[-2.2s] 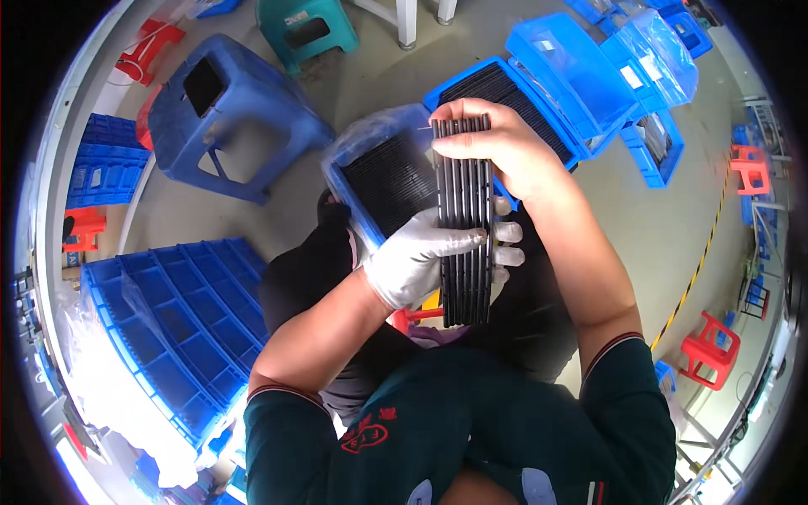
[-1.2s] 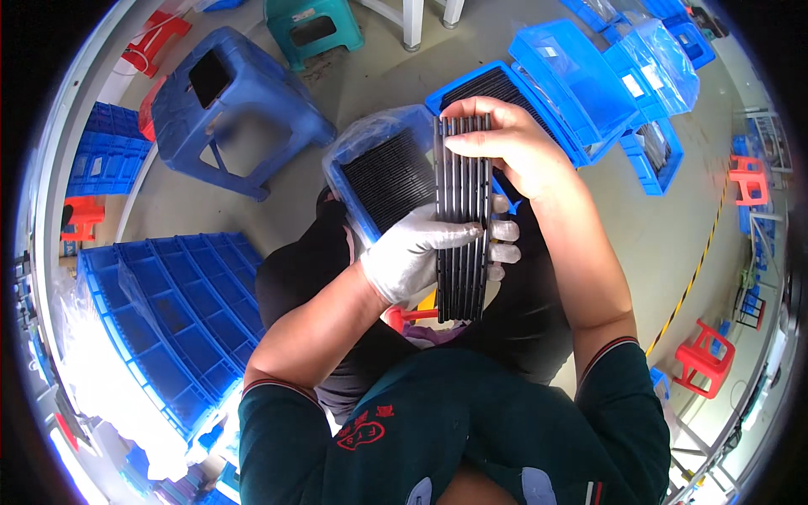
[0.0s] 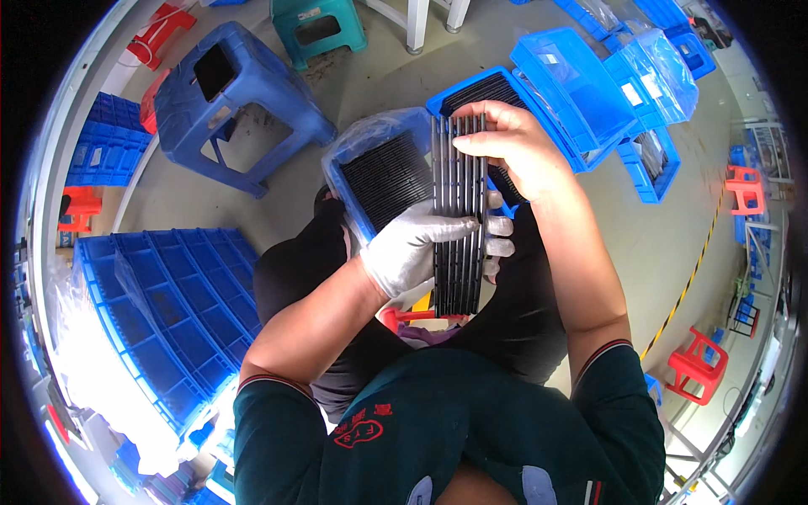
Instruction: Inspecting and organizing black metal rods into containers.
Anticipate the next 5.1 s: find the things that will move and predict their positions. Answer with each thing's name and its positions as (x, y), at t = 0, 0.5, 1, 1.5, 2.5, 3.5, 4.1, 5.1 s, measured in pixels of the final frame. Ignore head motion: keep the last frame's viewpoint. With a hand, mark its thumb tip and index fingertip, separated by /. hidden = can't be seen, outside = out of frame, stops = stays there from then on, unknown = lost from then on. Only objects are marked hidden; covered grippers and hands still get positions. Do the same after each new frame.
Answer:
bundle of black metal rods: (460, 213) (458, 213) (457, 214) (456, 214) (449, 209) (431, 186) stops
right hand: (457, 141)/(449, 120) (462, 140)/(452, 120) (456, 144)/(450, 119) (453, 144)/(450, 120) (454, 138)/(454, 121) (472, 141)/(463, 125) (456, 153)/(455, 141) (450, 153)/(453, 143)

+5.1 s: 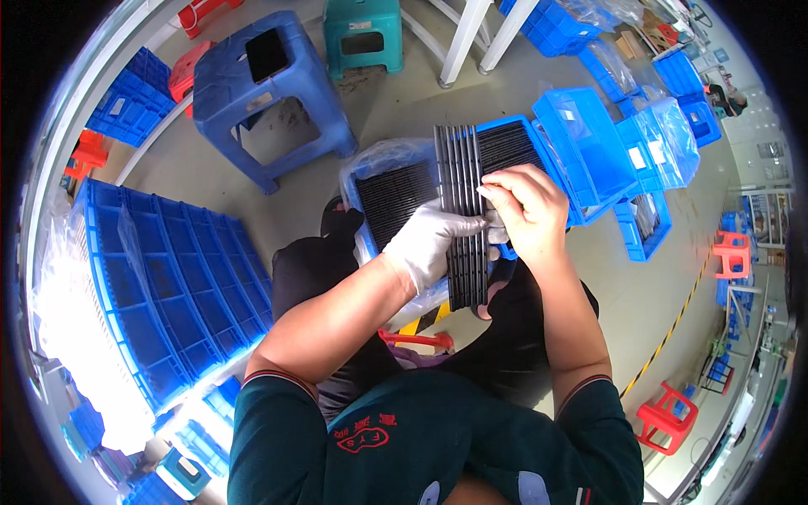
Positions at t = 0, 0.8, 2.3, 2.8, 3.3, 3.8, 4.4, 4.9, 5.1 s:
right hand: (485, 189)/(490, 180) (481, 186)/(490, 180) (468, 201)/(475, 194) (481, 194)/(490, 187) (474, 191)/(480, 182) (479, 195)/(486, 186) (470, 194)/(476, 185) (476, 193)/(480, 183) (465, 196)/(472, 188)

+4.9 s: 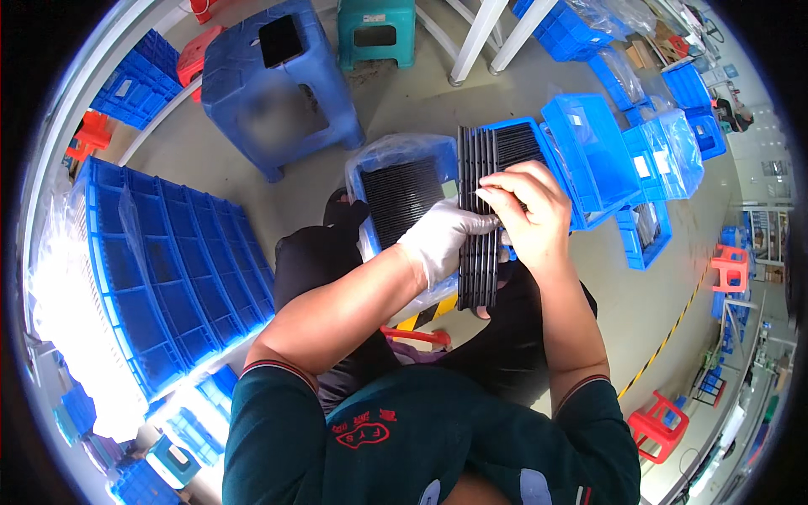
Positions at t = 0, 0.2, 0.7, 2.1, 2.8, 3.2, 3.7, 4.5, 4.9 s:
bundle of black metal rods: (478, 216) (480, 218) (478, 223) (484, 215) (450, 168) (438, 168) (450, 176) stops
left hand: (494, 216)/(501, 209) (493, 226)/(501, 211) (497, 215)/(502, 205) (499, 222)/(504, 211) (449, 132)/(476, 138) (452, 149)/(464, 138) (462, 161)/(477, 148) stops
right hand: (486, 190)/(491, 181) (475, 192)/(483, 185) (463, 196)/(472, 190) (470, 198)/(476, 188) (505, 172)/(507, 161) (487, 183)/(488, 175) (488, 195)/(497, 186) (483, 196)/(488, 188) (482, 199)/(485, 186)

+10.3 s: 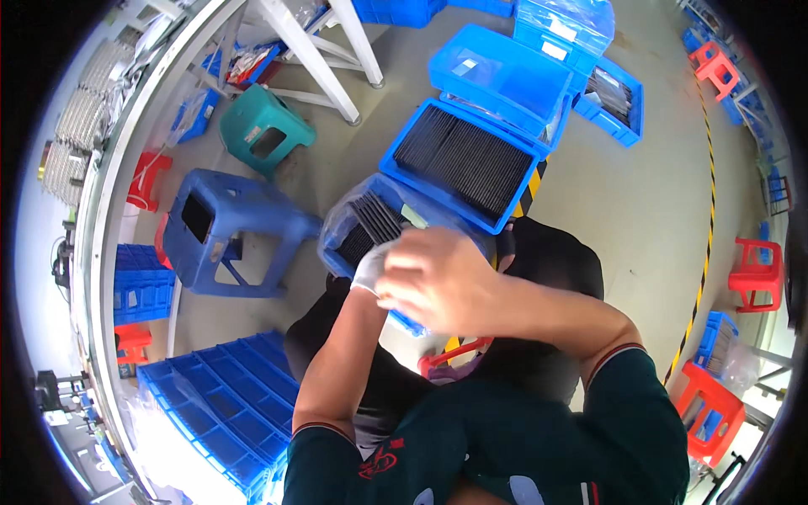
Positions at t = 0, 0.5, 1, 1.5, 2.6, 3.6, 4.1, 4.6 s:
bundle of black metal rods: (386, 234) (407, 207) (408, 154) (414, 142) (413, 141) hidden hidden hidden
left hand: (392, 240)/(400, 235) (419, 203)/(420, 205) (408, 158)/(409, 159) (417, 130)/(412, 136) (424, 147)/(419, 133) (437, 128)/(441, 116) (436, 132)/(433, 112) (433, 130)/(434, 106)
right hand: (393, 301)/(392, 292) (513, 292)/(517, 275) (540, 271)/(533, 244) (553, 266)/(540, 234) (549, 263)/(534, 235) (553, 257)/(541, 230) stops

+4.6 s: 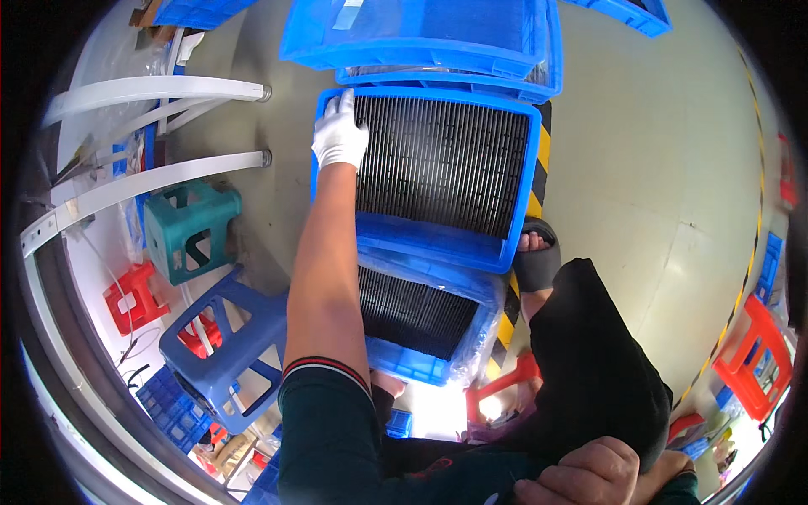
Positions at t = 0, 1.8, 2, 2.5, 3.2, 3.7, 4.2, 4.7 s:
single black metal rod: hidden hidden hidden hidden (371, 159) (276, 263) (202, 478) outside
left hand: (363, 124)/(347, 89) (376, 216)/(378, 209) (357, 215)/(366, 210) (365, 209)/(376, 205) (367, 192)/(380, 191) (349, 357)/(357, 334) outside/(307, 497) outside
right hand: outside/(525, 486) outside/(517, 502) outside/(507, 504) outside/(511, 501) outside (485, 495)/(485, 493) (449, 432)/(450, 425) (435, 391)/(437, 378)

